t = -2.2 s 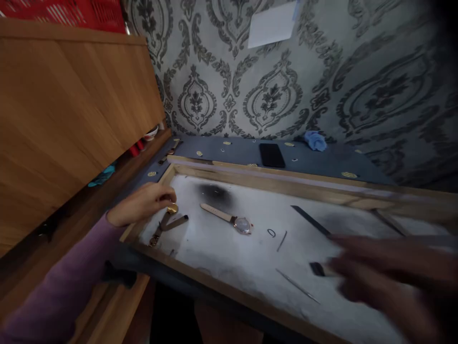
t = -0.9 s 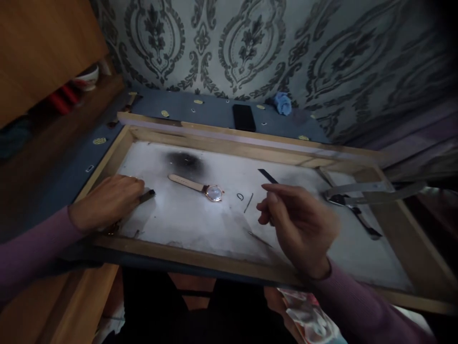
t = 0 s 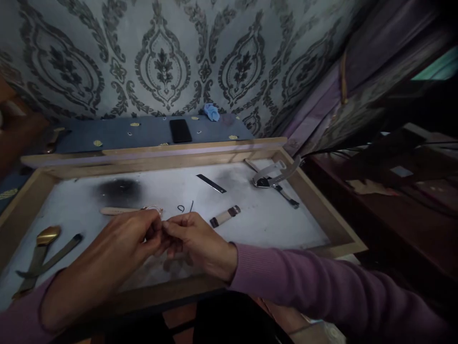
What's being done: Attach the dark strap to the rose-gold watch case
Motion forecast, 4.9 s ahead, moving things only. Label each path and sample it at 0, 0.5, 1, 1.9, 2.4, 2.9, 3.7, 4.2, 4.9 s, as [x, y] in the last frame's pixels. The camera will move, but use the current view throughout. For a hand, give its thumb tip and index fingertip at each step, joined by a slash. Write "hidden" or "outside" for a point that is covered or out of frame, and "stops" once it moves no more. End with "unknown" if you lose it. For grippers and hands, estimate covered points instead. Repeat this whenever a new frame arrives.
dark buckle strap with beige lining: [225, 216] [225, 216] [225, 216] [218, 216] [192, 207] [190, 208] stops
left hand: [158, 232]/[152, 241] [167, 229]/[161, 235] [160, 217]/[159, 226] [186, 227]/[183, 225] [183, 214]/[180, 212] [183, 214]/[179, 202] [181, 214]/[178, 202] [181, 206]/[175, 202] [152, 212]/[151, 212]
right hand: [156, 220]/[156, 239] [167, 226]/[162, 235] [167, 226]/[155, 226] [217, 220]/[223, 220] [186, 206]/[181, 204] [186, 206]/[181, 204] [183, 208]/[179, 206] stops

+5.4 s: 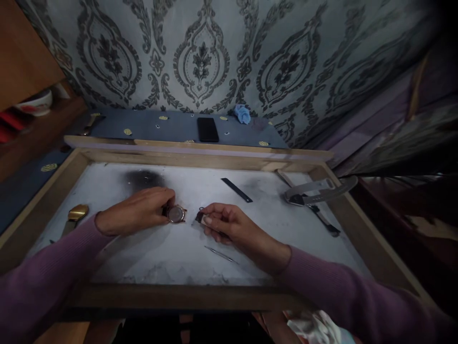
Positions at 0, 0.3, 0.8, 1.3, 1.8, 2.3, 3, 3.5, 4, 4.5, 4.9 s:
rose-gold watch case with one strap half: [176, 214] [179, 217] [183, 227] [182, 218] stops
left hand: [173, 216]/[168, 213] [183, 221]/[180, 217] [181, 223]/[176, 220] [184, 222]/[172, 227] [186, 218]/[180, 225] stops
right hand: [201, 218]/[200, 216] [197, 216]/[196, 215] [195, 217]/[196, 216] [196, 217]/[197, 218] [196, 220]/[194, 223] stops

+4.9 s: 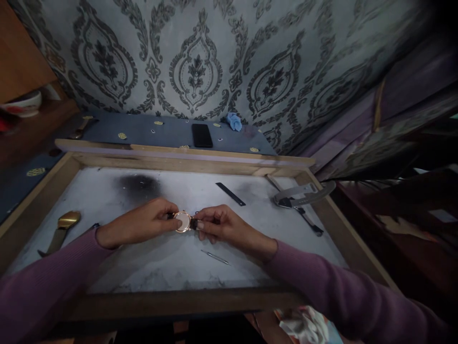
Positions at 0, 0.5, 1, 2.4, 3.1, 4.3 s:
rose-gold watch case with one strap half: [182, 222] [181, 225] [180, 216] [183, 216] [178, 208] [178, 210]
dark buckle strap with beige lining: [197, 224] [196, 227] [198, 220] [203, 213] [231, 204] [231, 207]
left hand: [186, 223]/[178, 232] [183, 226]/[176, 233] [181, 219]/[175, 224] [182, 217]/[171, 220] [191, 226]/[187, 227] [56, 209]/[57, 220]
right hand: [193, 225]/[190, 227] [191, 229]/[189, 231] [197, 224]/[192, 225] [203, 217]/[195, 211] [225, 194]/[222, 186] [218, 194]/[216, 187]

